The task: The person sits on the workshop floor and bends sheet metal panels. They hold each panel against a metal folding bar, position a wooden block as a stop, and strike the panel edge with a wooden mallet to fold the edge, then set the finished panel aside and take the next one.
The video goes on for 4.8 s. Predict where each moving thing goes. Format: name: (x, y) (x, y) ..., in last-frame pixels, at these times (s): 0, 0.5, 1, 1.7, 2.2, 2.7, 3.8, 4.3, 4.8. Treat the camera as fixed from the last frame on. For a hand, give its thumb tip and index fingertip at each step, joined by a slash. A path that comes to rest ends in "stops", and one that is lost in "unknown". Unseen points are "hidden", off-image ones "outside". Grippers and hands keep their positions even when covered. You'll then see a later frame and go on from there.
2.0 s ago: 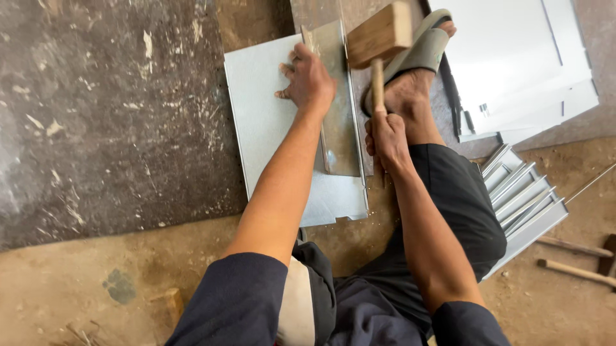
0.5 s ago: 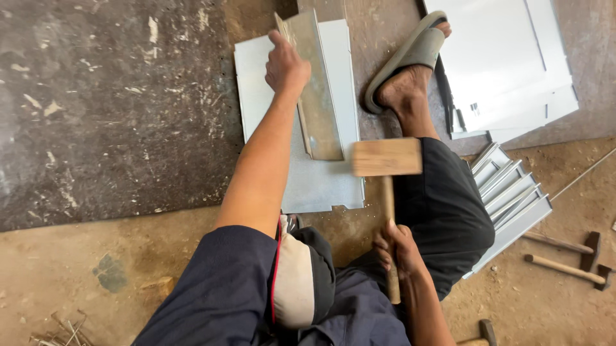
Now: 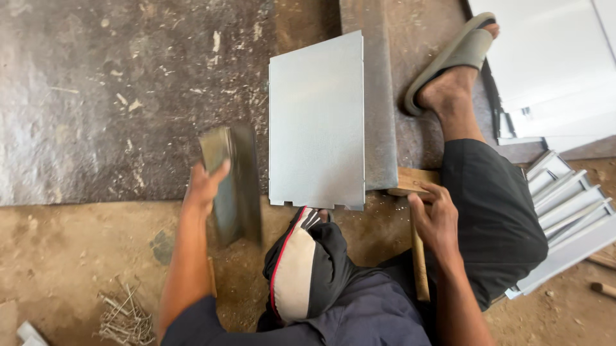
angled metal folding bar: (231, 187) (227, 233) (227, 233) (227, 233) (227, 233) (227, 233) (227, 233) (227, 233) (225, 202)
notched sheet metal panel: (317, 123) (300, 125) (277, 113) (210, 131) (205, 121) stops
notched sheet metal panel: (549, 53) (549, 53) (549, 53) (549, 53) (541, 75) (538, 59) (346, 101) (337, 93) (334, 99)
left hand: (230, 164)/(228, 157) (245, 221)/(246, 219) (260, 178)/(266, 172) (147, 152)/(142, 155) (179, 173)/(171, 170) unknown
right hand: (408, 199)/(421, 190) (347, 187)/(361, 196) (394, 204)/(394, 205) (515, 150)/(513, 152) (521, 111)/(526, 112) (542, 68)/(544, 81) (404, 149)/(412, 131) (390, 143)/(392, 120) (392, 141)/(387, 131)

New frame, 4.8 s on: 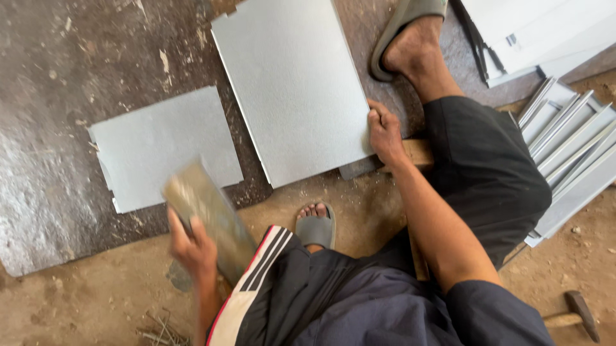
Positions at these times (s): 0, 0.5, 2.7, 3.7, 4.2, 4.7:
wooden mallet: (414, 156) (414, 156) (408, 144) (402, 12) outside outside
angled metal folding bar: (212, 226) (327, 95) hidden (338, 77) stops
notched sheet metal panel: (294, 86) (286, 90) hidden (275, 67) (275, 68) (271, 71)
left hand: (198, 220)/(176, 207) (305, 80)/(279, 47) unknown
right hand: (372, 110)/(365, 101) (370, 115)/(361, 116) (409, 193)/(406, 218) (395, 88)/(390, 116) (382, 50)/(379, 80) (373, 47)/(377, 73)

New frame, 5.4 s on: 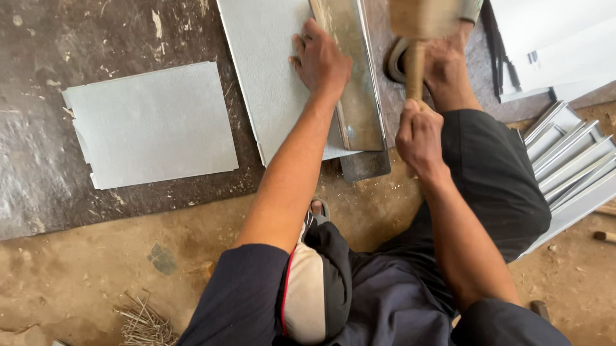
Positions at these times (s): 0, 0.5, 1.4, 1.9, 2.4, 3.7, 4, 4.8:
wooden mallet: (420, 31) (401, 72) (439, 121) (385, 129) (406, 71) (405, 3) outside outside
angled metal folding bar: (353, 72) (358, 82) (357, 94) (337, 81) (334, 96) (354, 47) stops
notched sheet metal panel: (289, 65) (286, 69) (282, 76) (304, 65) (310, 61) (305, 92) stops
left hand: (335, 54)/(312, 25) (333, 55)/(310, 27) (336, 47)/(324, 27) (339, 64)/(317, 39) (323, 48)/(307, 35) (346, 36)/(317, 2) (348, 40)/outside (346, 35)/outside
right hand: (411, 98)/(407, 119) (408, 138)/(404, 159) (419, 181)/(417, 194) (408, 173)/(399, 196) (371, 144)/(389, 152) (417, 58)/(406, 87) (416, 48)/(405, 76) (413, 39)/(409, 67)

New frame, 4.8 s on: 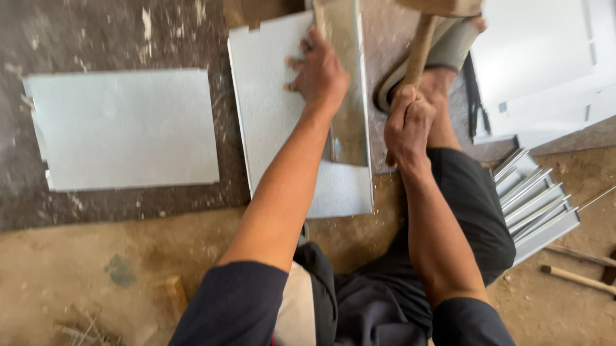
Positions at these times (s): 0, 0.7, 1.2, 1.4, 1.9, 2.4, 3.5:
wooden mallet: (429, 13) (423, 52) (412, 170) (398, 177) (398, 189) stops
angled metal folding bar: (348, 85) (352, 88) (317, 90) (282, 114) (197, 262) (178, 310) (178, 310)
notched sheet metal panel: (294, 117) (292, 114) (310, 112) (310, 112) (310, 112) (276, 147) (302, 98)
left hand: (339, 69)/(311, 27) (338, 66)/(313, 26) (306, 57)/(283, 21) (269, 79)/(249, 41) (181, 240)/(165, 237) (245, 148)/(265, 138) (224, 102)/(200, 82)
right hand: (403, 85)/(397, 108) (419, 122)/(406, 147) (393, 232)/(395, 253) (381, 235)/(393, 251) (323, 217)/(337, 220) (326, 233)/(336, 242) (366, 145)/(373, 120)

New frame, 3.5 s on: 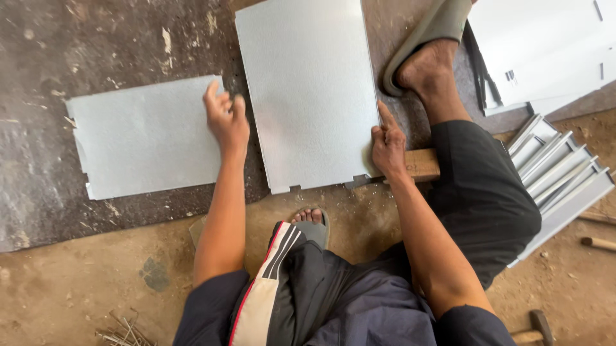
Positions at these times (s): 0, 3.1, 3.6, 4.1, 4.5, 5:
wooden mallet: (418, 168) (412, 167) (410, 165) (396, 162) (458, 146) (436, 85)
angled metal folding bar: (197, 231) hidden hidden hidden (351, 107) (352, 104)
notched sheet metal panel: (310, 94) hidden hidden hidden (284, 95) (287, 94)
right hand: (375, 128)/(379, 103) (412, 220)/(400, 243) (408, 220)/(396, 242) (397, 217)/(393, 238) (426, 203)/(408, 220) (415, 144)/(403, 171)

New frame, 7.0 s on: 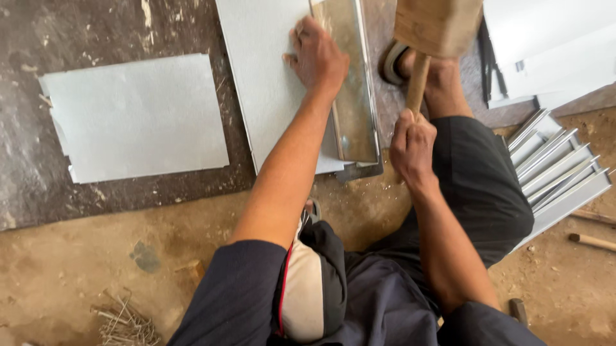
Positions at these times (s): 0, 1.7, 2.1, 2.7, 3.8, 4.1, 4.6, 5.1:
wooden mallet: (429, 42) (408, 141) (412, 131) (419, 78) outside outside outside outside
angled metal folding bar: (350, 82) hidden (354, 96) (340, 73) (348, 65) stops
notched sheet metal panel: (284, 77) hidden (285, 86) (292, 66) (293, 95) stops
right hand: (405, 105)/(401, 128) (402, 195)/(399, 213) (408, 181)/(407, 202) (372, 151)/(393, 172) (422, 77)/(404, 104) (413, 56)/(399, 84) (398, 49)/(393, 82) (414, 47)/(407, 74)

